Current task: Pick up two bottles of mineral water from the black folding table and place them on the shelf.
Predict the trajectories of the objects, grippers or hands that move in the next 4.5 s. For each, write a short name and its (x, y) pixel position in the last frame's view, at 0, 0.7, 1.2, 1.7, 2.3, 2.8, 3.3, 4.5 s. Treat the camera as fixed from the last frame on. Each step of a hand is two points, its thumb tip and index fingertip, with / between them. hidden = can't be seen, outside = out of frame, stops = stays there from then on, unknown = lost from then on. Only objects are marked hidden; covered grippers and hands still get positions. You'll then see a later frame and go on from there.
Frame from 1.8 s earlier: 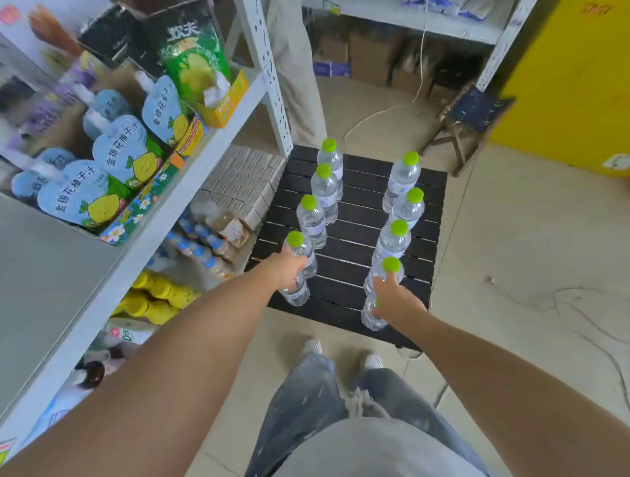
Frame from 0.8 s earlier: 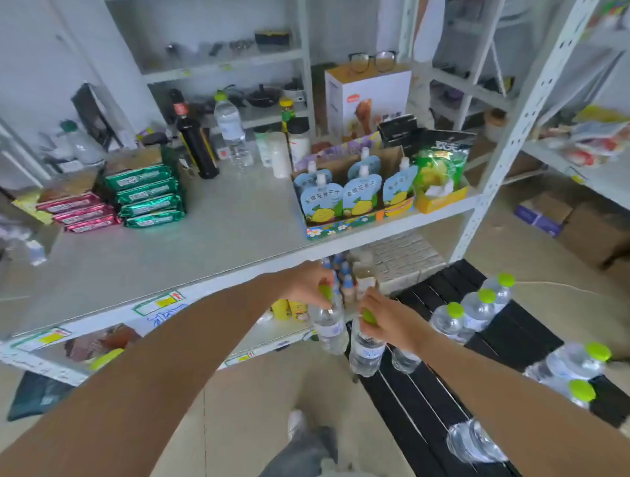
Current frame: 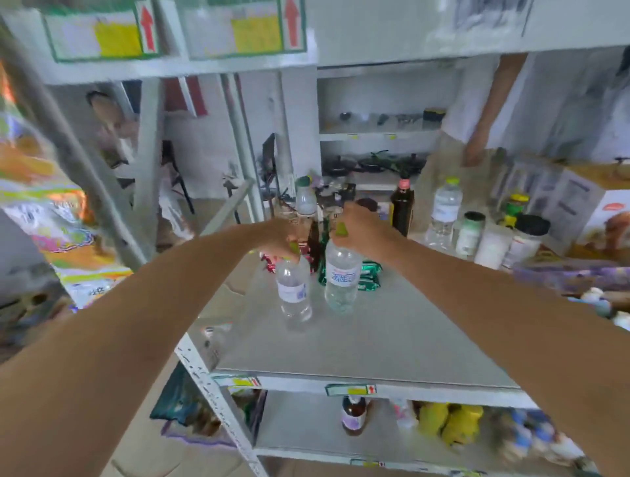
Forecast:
green-capped water bottle: (293, 285) (265, 262) (264, 248) stops
green-capped water bottle: (342, 273) (301, 263) (304, 250) stops
green-capped water bottle: outside outside outside outside outside outside outside (259, 303)
green-capped water bottle: outside outside outside outside outside outside outside (288, 294)
left hand: (296, 262)/(292, 254) (265, 236)/(270, 225) (323, 198)/(317, 196) outside outside outside outside (260, 267)/(251, 263)
right hand: (331, 233)/(340, 229) (284, 229)/(292, 227) (343, 246)/(358, 225) outside outside outside outside (279, 269)/(281, 256)

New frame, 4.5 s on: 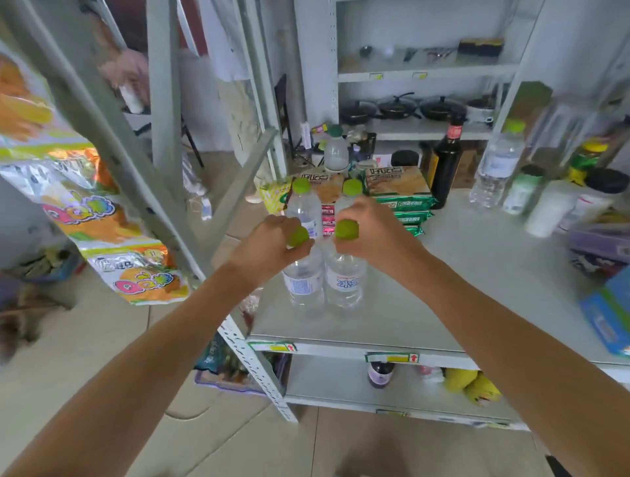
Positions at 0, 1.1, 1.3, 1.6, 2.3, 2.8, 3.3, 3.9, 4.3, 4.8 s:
green-capped water bottle: (303, 275) (306, 251) stops
green-capped water bottle: (345, 270) (362, 275) stops
green-capped water bottle: outside outside outside outside outside outside outside (478, 342) (392, 244) (379, 240)
green-capped water bottle: outside outside outside outside outside outside outside (528, 303) (425, 242) (405, 247)
left hand: (309, 239)/(296, 232) (463, 233)/(465, 234) (624, 358)/(621, 355) outside outside outside outside (578, 306)/(575, 291) (434, 201)/(424, 189) (412, 191)/(407, 182)
right hand: (333, 242)/(333, 226) (453, 284)/(467, 270) outside outside outside outside outside outside (452, 186)/(472, 179) (425, 187)/(438, 181)

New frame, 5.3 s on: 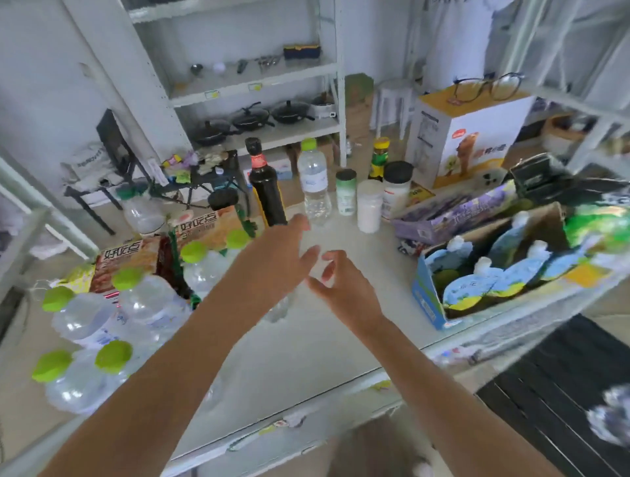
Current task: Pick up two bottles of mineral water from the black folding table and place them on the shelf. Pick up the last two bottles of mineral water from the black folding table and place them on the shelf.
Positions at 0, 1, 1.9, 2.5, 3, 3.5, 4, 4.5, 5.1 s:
green-capped water bottle: hidden outside outside outside (478, 419) (252, 360) (220, 354) (185, 324) (185, 324)
green-capped water bottle: hidden outside outside outside (534, 378) (311, 320) (291, 317) (284, 330) (284, 330)
left hand: (317, 241)/(308, 222) outside outside outside (483, 375)/(450, 357) (265, 311)/(244, 296) (222, 298)/(207, 291) (328, 269)/(314, 247) (571, 425)/(551, 426)
right hand: (304, 275)/(321, 255) outside outside outside (620, 413)/outside (284, 317)/(291, 294) (244, 292)/(255, 273) (276, 335)/(302, 295) outside

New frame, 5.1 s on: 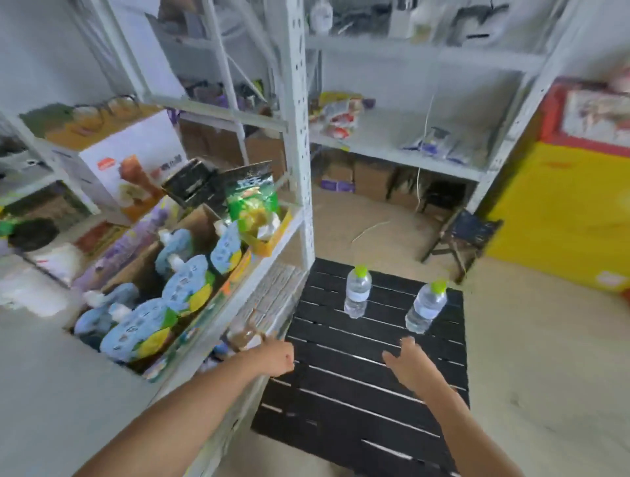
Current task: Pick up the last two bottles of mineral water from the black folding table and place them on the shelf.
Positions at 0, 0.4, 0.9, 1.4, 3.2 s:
green-capped water bottle: (357, 291) (357, 291) (365, 304) (318, 352) outside
green-capped water bottle: (426, 307) (426, 307) (424, 330) (368, 350) outside
left hand: (287, 362)/(278, 374) (358, 285)/(349, 264) (373, 295)/(367, 283) (325, 324)/(320, 315) outside
right hand: (384, 351)/(401, 344) (443, 287)/(447, 271) (425, 338)/(426, 320) (371, 328)/(365, 321) outside

